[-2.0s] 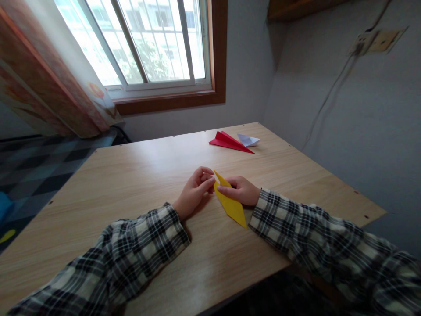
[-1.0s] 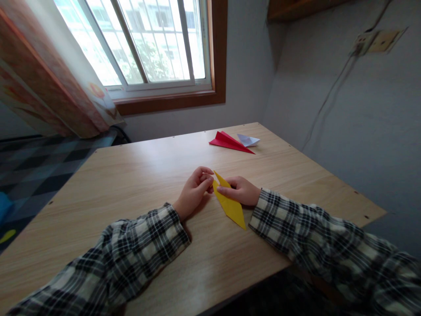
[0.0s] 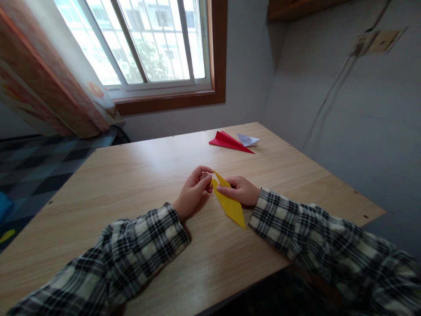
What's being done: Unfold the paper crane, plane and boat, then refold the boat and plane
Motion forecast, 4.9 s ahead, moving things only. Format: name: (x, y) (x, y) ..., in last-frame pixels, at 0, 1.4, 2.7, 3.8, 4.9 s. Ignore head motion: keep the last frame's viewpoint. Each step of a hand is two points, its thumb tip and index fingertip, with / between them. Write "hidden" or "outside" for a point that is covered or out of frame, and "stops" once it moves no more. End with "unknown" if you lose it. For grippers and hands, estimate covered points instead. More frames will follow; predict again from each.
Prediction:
yellow paper crane: (228, 201) (227, 173) (217, 174) (216, 176) (219, 174)
left hand: (214, 177)/(213, 174) (219, 178)/(219, 186) (206, 169)/(208, 176) stops
right hand: (215, 190)/(213, 195) (226, 170)/(223, 169) (216, 186)/(218, 174) (221, 181)/(218, 166) (234, 164)/(231, 156)

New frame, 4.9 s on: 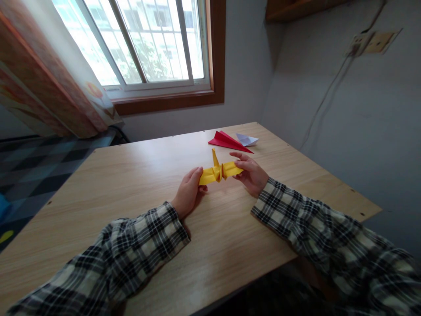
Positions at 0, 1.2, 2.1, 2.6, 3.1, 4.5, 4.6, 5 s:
yellow paper crane: (219, 172) (223, 165) (231, 150) (232, 148) (232, 146) stops
left hand: (205, 167)/(205, 175) (208, 169)/(206, 174) (205, 165)/(203, 172) (204, 164)/(201, 171) (201, 163)/(200, 171) (204, 190)/(198, 169) (204, 191)/(200, 173) (203, 189)/(200, 173)
right hand: (233, 162)/(230, 154) (239, 157)/(237, 154) (248, 154)/(246, 149) (248, 153)/(247, 149) (248, 153)/(248, 148) (212, 190)/(210, 172) unknown

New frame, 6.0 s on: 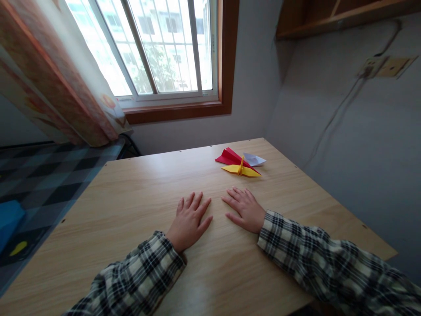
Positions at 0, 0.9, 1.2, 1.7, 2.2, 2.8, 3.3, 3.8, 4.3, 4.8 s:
yellow paper crane: (241, 169) (241, 170) (240, 170) (218, 185) (209, 199) (212, 195) stops
left hand: (210, 217)/(211, 200) (210, 216)/(211, 200) (210, 217)/(210, 200) (210, 207)/(208, 198) (210, 205)/(211, 205) (211, 193)/(214, 199) (209, 191)/(214, 192) (210, 192)/(214, 195) stops
right hand: (226, 214)/(222, 199) (252, 179)/(249, 169) (252, 176)/(249, 171) (231, 185)/(228, 185) (215, 202)/(211, 203) (223, 194)/(219, 182) (222, 195)/(224, 189) (226, 193)/(224, 190) (228, 188)/(225, 188) (228, 187)/(225, 189)

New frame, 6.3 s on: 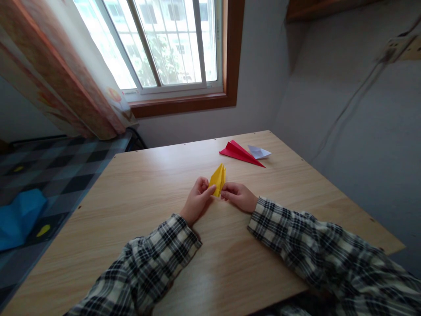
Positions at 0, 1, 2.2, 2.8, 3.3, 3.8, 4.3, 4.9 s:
yellow paper crane: (218, 181) (217, 179) (220, 180) (220, 180) (219, 184) (222, 191) (222, 193) (222, 203)
left hand: (217, 187)/(208, 187) (220, 189)/(220, 187) (219, 190)/(218, 192) (218, 186)/(217, 193) (217, 187)/(216, 187) (218, 189)/(217, 189) (217, 190)/(217, 188) (216, 194)/(216, 195)
right hand: (220, 194)/(219, 197) (222, 187)/(219, 180) (222, 191)/(223, 174) (222, 191)/(220, 189) (222, 192)/(225, 185) (223, 192)/(221, 171) (222, 192)/(218, 180) (230, 180)/(220, 173)

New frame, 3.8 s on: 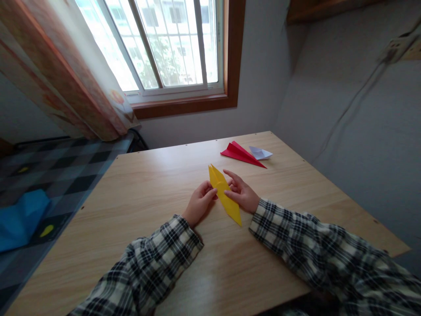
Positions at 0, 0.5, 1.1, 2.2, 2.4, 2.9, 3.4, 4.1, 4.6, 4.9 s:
yellow paper crane: (223, 192) (224, 194) (223, 204) (217, 192) (217, 193) (217, 193) (216, 191) (208, 184) (205, 190) (213, 195)
left hand: (219, 190)/(218, 190) (218, 190)/(218, 189) (217, 195)/(217, 196) (216, 186)/(216, 193) (215, 185)/(216, 192) (216, 185)/(217, 192) (214, 184)/(215, 190) (201, 177)/(203, 176) (206, 180)/(205, 183) (215, 185)/(208, 181)
right hand: (224, 193)/(222, 172) (224, 193)/(219, 181) (231, 181)/(221, 174) (223, 192)/(222, 192) (223, 191)/(222, 191) (226, 184)/(225, 189) (226, 187)/(227, 189) (228, 185)/(227, 190) (226, 186)/(229, 199) (220, 195)/(220, 198)

